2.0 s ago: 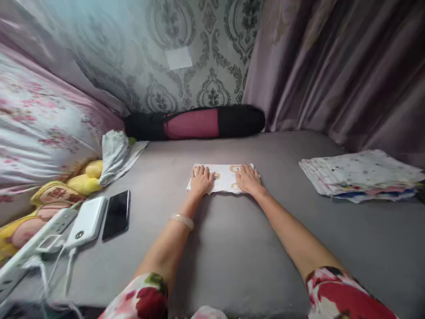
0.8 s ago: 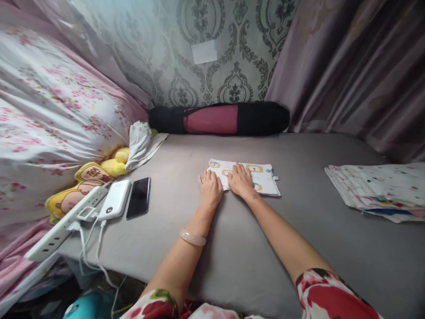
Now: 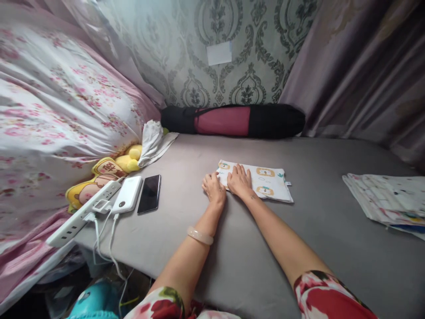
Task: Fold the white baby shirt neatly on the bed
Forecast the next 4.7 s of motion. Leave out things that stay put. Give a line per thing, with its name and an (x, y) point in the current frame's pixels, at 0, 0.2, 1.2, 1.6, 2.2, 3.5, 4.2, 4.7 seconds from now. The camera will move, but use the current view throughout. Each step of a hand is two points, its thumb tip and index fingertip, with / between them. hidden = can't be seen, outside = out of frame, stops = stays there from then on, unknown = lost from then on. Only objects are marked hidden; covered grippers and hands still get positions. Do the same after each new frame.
left hand: (216, 181)/(218, 174) (215, 181)/(218, 174) (204, 177)/(209, 173) (206, 174)/(211, 173) (219, 182)/(224, 175) (237, 182)/(235, 176) stops
right hand: (230, 174)/(235, 166) (230, 173)/(234, 166) (216, 171)/(219, 163) (216, 171)/(219, 163) (227, 173)/(229, 166) (248, 174)/(252, 168) (258, 175)/(259, 170) (261, 177)/(262, 170)

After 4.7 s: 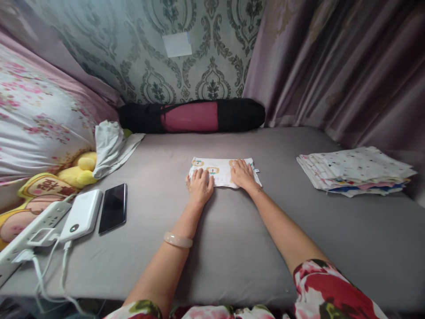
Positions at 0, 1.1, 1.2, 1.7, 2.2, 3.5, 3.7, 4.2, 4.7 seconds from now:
folded white lion-print garment: (223, 173) (225, 174) (225, 173) (224, 173) (227, 172) (363, 154) (365, 156) (347, 161) (351, 162)
left hand: (211, 177)/(210, 171) (192, 168)/(190, 168) (191, 168)/(189, 171) (196, 170)/(193, 171) (205, 161)/(198, 164) unknown
right hand: (233, 168)/(234, 162) (256, 165)/(256, 171) (257, 166)/(258, 173) (249, 168)/(252, 172) (250, 171)/(251, 170) (410, 151)/(420, 139) (404, 154)/(414, 143) (377, 158)/(394, 156) (366, 152)/(369, 154)

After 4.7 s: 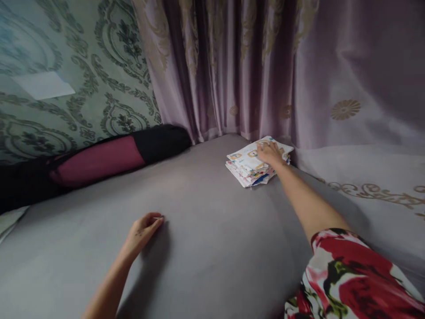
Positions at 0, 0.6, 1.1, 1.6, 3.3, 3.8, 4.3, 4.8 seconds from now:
white baby shirt with bear pocket: (9, 222) (9, 222) (9, 222) (9, 222) outside (78, 227) (143, 216) (137, 217)
left hand: (166, 218)/(163, 217) (146, 230)/(148, 231) (143, 231)/(148, 231) (108, 232)/(114, 232) (5, 228)/(8, 232) unknown
right hand: (259, 146)/(263, 145) (241, 158)/(245, 154) (201, 194)/(200, 184) (167, 222)/(167, 210) (166, 222)/(166, 210) (166, 222)/(165, 209) (170, 208)/(166, 197) (171, 191)/(175, 193)

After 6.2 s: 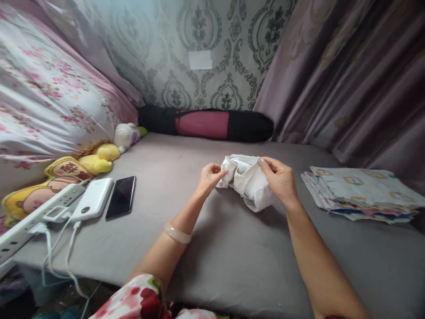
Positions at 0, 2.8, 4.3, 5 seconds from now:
white baby shirt with bear pocket: (248, 181) (242, 158) (237, 146) (229, 191)
left hand: (230, 170)/(223, 170) (207, 130)/(200, 134) (207, 113)/(208, 117) (168, 149)/(174, 140)
right hand: (261, 162)/(259, 159) (278, 132)/(274, 136) (278, 117)/(273, 121) (303, 156)/(291, 145)

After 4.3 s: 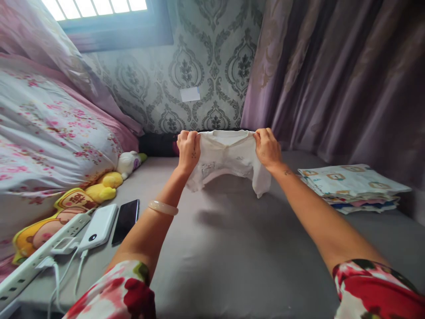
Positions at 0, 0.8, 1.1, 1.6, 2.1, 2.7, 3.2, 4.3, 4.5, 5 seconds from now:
white baby shirt with bear pocket: (227, 159) (221, 193) (218, 215) (222, 211) (226, 213) (224, 210) (224, 210) (223, 204) stops
left hand: (198, 136)/(199, 139) (170, 167)/(174, 160) (177, 165)/(179, 162) (197, 174)/(198, 175) (204, 175)/(203, 177) (205, 176)/(205, 177) (210, 175)/(208, 175) (189, 192)/(185, 196) (192, 194)/(187, 196) (180, 184)/(175, 186)
right hand: (254, 133)/(253, 136) (268, 160)/(262, 153) (252, 162)/(252, 159) (241, 173)/(242, 173) (238, 177)/(240, 178) (238, 175)/(237, 176) (235, 174)/(236, 175) (257, 206)/(261, 207) (258, 203)/(262, 205) (273, 181)/(274, 183)

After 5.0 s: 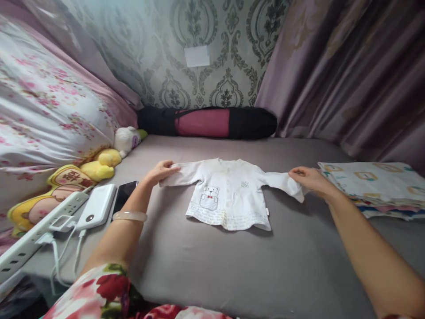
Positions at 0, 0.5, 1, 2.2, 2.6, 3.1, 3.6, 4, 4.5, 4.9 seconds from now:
left hand: (182, 168)/(177, 170) (174, 167)/(174, 168) (184, 192)/(182, 187) (183, 213)/(188, 210) (223, 235)/(220, 225) (222, 211)/(220, 217) (215, 196)/(220, 195) (220, 193)/(219, 182) (222, 188)/(222, 184) (234, 185)/(234, 179)
right hand: (288, 174)/(288, 176) (294, 178)/(289, 177) (273, 207)/(270, 203) (278, 225)/(271, 218) (235, 236)/(234, 232) (236, 200)/(238, 204) (234, 200)/(229, 200) (234, 196)/(233, 183) (228, 211)/(226, 194) (237, 203)/(237, 189)

